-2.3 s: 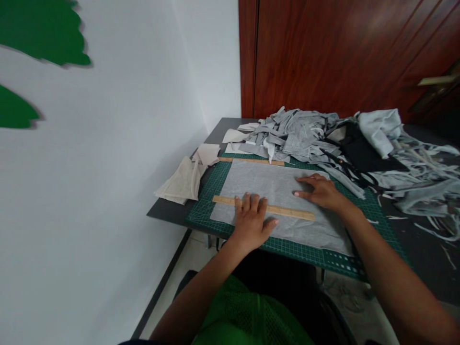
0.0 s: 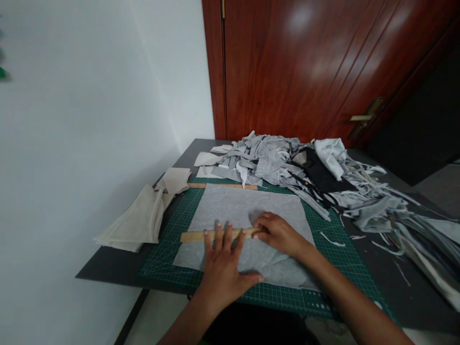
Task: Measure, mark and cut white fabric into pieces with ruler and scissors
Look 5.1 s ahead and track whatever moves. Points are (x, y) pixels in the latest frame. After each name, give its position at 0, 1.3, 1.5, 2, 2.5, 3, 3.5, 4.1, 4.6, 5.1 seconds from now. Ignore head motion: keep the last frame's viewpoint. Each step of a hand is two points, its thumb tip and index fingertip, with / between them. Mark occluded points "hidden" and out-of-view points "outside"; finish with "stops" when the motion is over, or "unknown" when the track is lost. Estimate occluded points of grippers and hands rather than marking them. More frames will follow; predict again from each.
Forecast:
wooden ruler: (227, 234) (263, 193) (255, 202) (255, 202) (254, 202) (255, 203) (256, 202) (260, 202) (261, 203) (264, 203)
left hand: (262, 280)/(246, 232) (261, 284)/(245, 234) (259, 280)/(244, 234) (259, 262)/(240, 238) (210, 188)/(207, 190) (213, 194)/(224, 191) (231, 202)/(232, 192) (234, 205)/(232, 190) (237, 210)/(231, 190) (242, 217)/(242, 194)
right hand: (255, 235)/(257, 233) (292, 204)/(279, 200) (277, 205)/(273, 207) (272, 205)/(269, 204) (272, 205)/(268, 204) (272, 206)/(268, 203) (272, 206)/(268, 203) (278, 200)/(283, 197) stops

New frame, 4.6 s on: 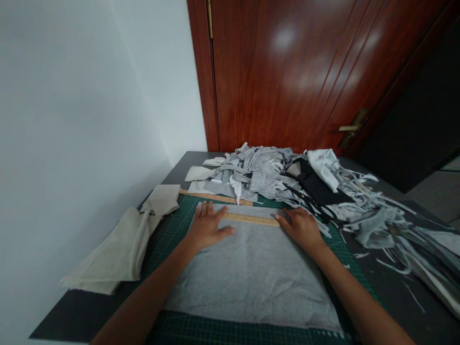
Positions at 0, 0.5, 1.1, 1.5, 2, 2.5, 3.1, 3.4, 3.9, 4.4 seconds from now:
left hand: (233, 230)/(226, 207) (239, 239)/(238, 212) (240, 247)/(239, 215) (230, 234)/(229, 211) (212, 227)/(215, 207) (206, 227)/(210, 209) (205, 226)/(210, 209) (204, 225)/(209, 208) stops
right hand: (278, 216)/(284, 213) (277, 217)/(285, 214) (269, 224)/(268, 222) (269, 225)/(270, 222) (270, 226)/(271, 223) (271, 227)/(272, 222) (272, 228)/(271, 224) stops

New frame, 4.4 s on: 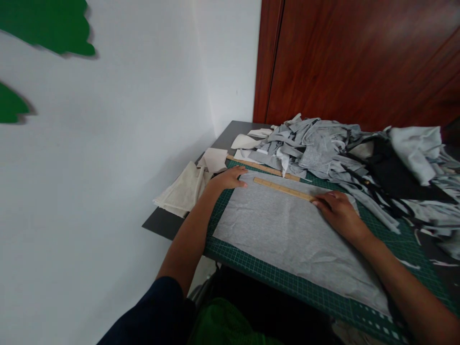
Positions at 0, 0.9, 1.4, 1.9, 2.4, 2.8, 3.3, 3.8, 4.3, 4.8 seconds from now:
wooden ruler: (295, 194) (295, 193) (297, 192) (300, 191) (305, 192) (306, 193) (306, 192) (306, 192) (314, 197) (300, 195)
left hand: (244, 186)/(248, 171) (244, 186)/(245, 172) (258, 182)/(254, 168) (274, 201)/(273, 179) stops
right hand: (315, 201)/(312, 200) (314, 201)/(312, 200) (313, 199)/(311, 199) (325, 191)/(320, 192) (357, 193)/(350, 190) (351, 201)/(349, 197) (354, 195)/(347, 195) (332, 204)/(333, 202) (334, 205)/(335, 207) (335, 208)/(337, 211)

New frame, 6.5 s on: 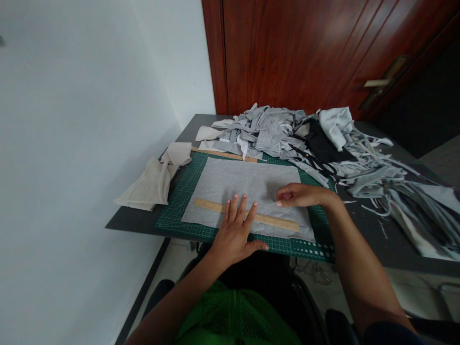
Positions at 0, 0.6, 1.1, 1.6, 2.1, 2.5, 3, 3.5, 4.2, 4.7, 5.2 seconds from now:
wooden ruler: (246, 215) (244, 216) (245, 220) (244, 220) (243, 229) (243, 230) (243, 227) (240, 225) stops
left hand: (270, 252)/(257, 206) (271, 255)/(261, 216) (267, 254)/(261, 221) (268, 258)/(258, 220) (266, 259)/(252, 224) (268, 259)/(252, 225) (269, 258)/(252, 222) stops
right hand: (277, 204)/(283, 207) (269, 190)/(268, 183) stops

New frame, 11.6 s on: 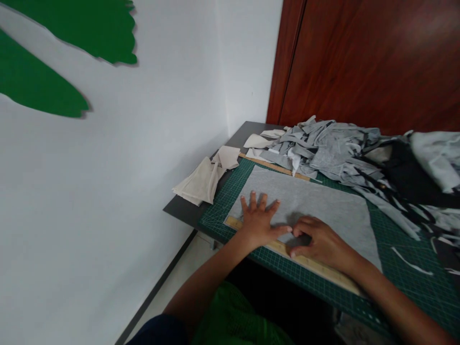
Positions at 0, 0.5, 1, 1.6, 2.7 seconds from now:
left hand: (291, 230)/(279, 202) (270, 225)/(266, 222) (246, 221)/(245, 225) (239, 218)/(240, 223) (281, 273)/(276, 230)

